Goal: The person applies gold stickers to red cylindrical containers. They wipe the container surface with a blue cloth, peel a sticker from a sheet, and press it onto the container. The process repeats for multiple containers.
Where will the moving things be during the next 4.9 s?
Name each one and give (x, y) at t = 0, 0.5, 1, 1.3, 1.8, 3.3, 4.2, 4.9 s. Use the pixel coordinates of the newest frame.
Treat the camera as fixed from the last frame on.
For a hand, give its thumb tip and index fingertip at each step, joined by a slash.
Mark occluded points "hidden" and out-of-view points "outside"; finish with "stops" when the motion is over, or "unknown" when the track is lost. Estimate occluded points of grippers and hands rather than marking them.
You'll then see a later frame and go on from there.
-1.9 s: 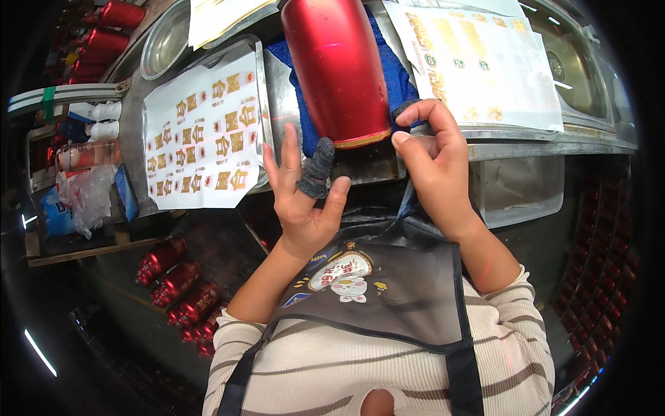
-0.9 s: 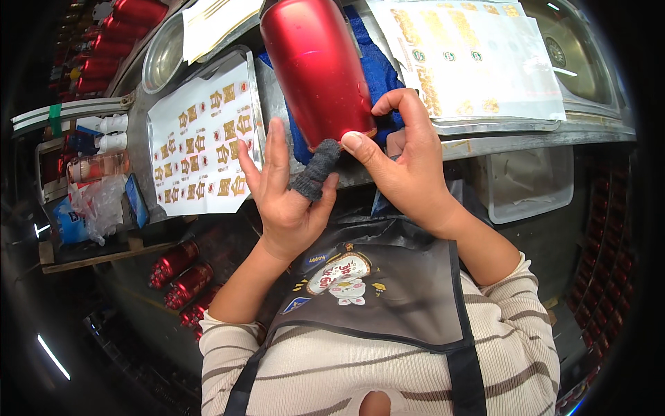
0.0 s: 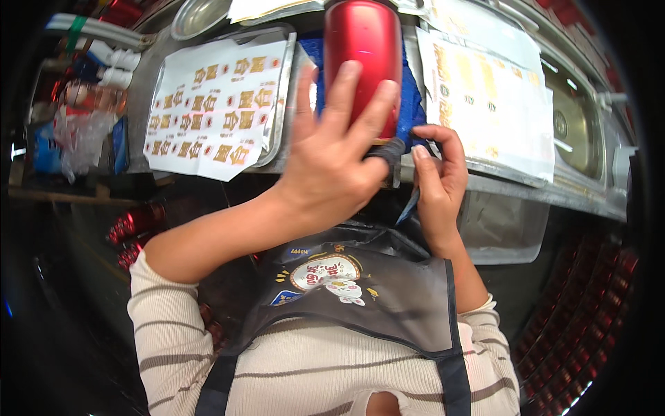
red metallic bottle: (363, 64) (364, 70) (371, 66) (366, 69) (364, 70) (391, 58) (367, 73) (366, 73)
gold sticker with square text block: hidden hidden hidden hidden hidden hidden (421, 74) (370, 58)
small blue squeegee: (408, 206) (405, 182) hidden hidden hidden hidden (486, 128) (436, 80)
left hand: (364, 167)/(370, 153) (365, 144)/(352, 87) (358, 137)/(346, 74) (365, 141)/(343, 69) (379, 152)/(321, 64) (406, 124)/(376, 88) (376, 141)/(343, 70) (361, 123)/(326, 57)
right hand: (415, 150)/(414, 133) (397, 181)/(397, 161) (382, 181)/(362, 164) (398, 181)/(385, 166) (465, 26)/(461, 17) (469, 3)/(472, 4) (442, 65)/(450, 61) (375, 39)/(385, 33)

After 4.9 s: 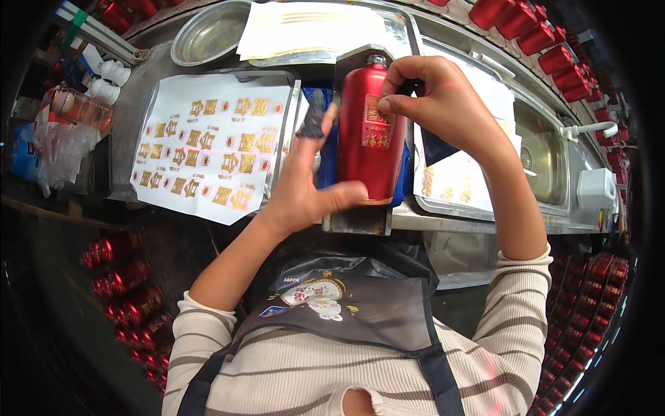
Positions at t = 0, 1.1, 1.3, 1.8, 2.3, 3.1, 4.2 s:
red metallic bottle: (371, 135) (368, 139) (368, 138) (368, 139) (370, 141) (369, 141) (360, 143)
small blue squeegee: (434, 148) (408, 188) (416, 188) (405, 196) (406, 197) (407, 198) (379, 76)
left hand: (364, 185)/(332, 112) (364, 127)/(349, 115) (345, 119)/(340, 118) (373, 131)/(351, 101) (369, 137)/(344, 101) (370, 137)/(345, 94) (332, 124)/(341, 93)
right hand: (384, 104)/(393, 99) (385, 122)/(405, 108) (401, 123)/(411, 110) (384, 130)/(408, 108) (383, 137)/(407, 109) (382, 137)/(409, 111) (378, 104)/(382, 92)

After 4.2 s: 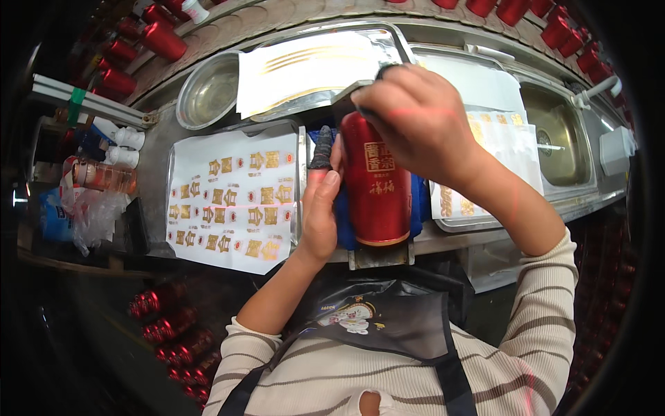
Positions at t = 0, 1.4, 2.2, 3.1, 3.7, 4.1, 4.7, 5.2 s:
red metallic bottle: (375, 175) (378, 164) (390, 155) (397, 165) (397, 165) (397, 165) (382, 166) (377, 169)
gold sticker with two large characters: (220, 166) (220, 166) (220, 166) (195, 182) (173, 161) (223, 104) (227, 156) (371, 183)
small blue squeegee: (372, 116) (389, 217) (435, 230) (465, 231) (464, 225) (468, 226) (455, 229) (441, 232)
left hand: (339, 172)/(344, 133) (378, 242)/(325, 166) (411, 231)/(406, 182) (181, 184)/(168, 187) (161, 149)/(157, 157) (213, 90)/(207, 86) (209, 149)/(203, 147) (359, 156)/(352, 141)
right hand: (378, 144)/(377, 135) (409, 190)/(403, 181) (431, 204)/(421, 176) (455, 186)/(448, 161) (456, 184)/(450, 160) (462, 179)/(456, 158) (399, 240)/(417, 167) (415, 234)/(417, 169)

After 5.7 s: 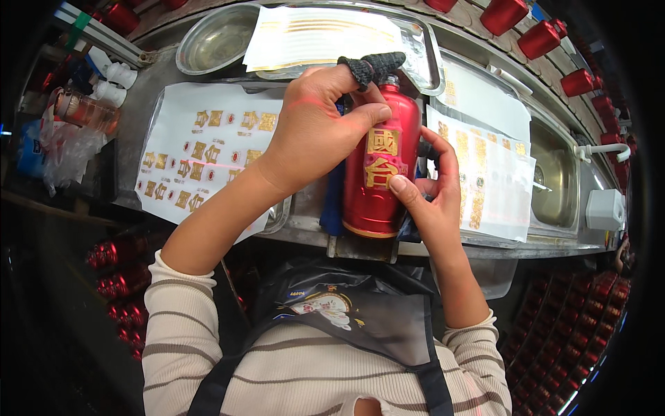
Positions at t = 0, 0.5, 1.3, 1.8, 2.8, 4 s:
left hand: (382, 112)/(380, 102) (388, 109)/(383, 95) (386, 181)/(359, 124) (381, 168)/(363, 137) (377, 165)/(361, 133) (379, 105)/(368, 99)
right hand: (393, 174)/(420, 131) (399, 172)/(421, 131) (392, 167)/(392, 118) (387, 161)/(390, 108) (395, 165)/(422, 116) (400, 112)/(414, 100)

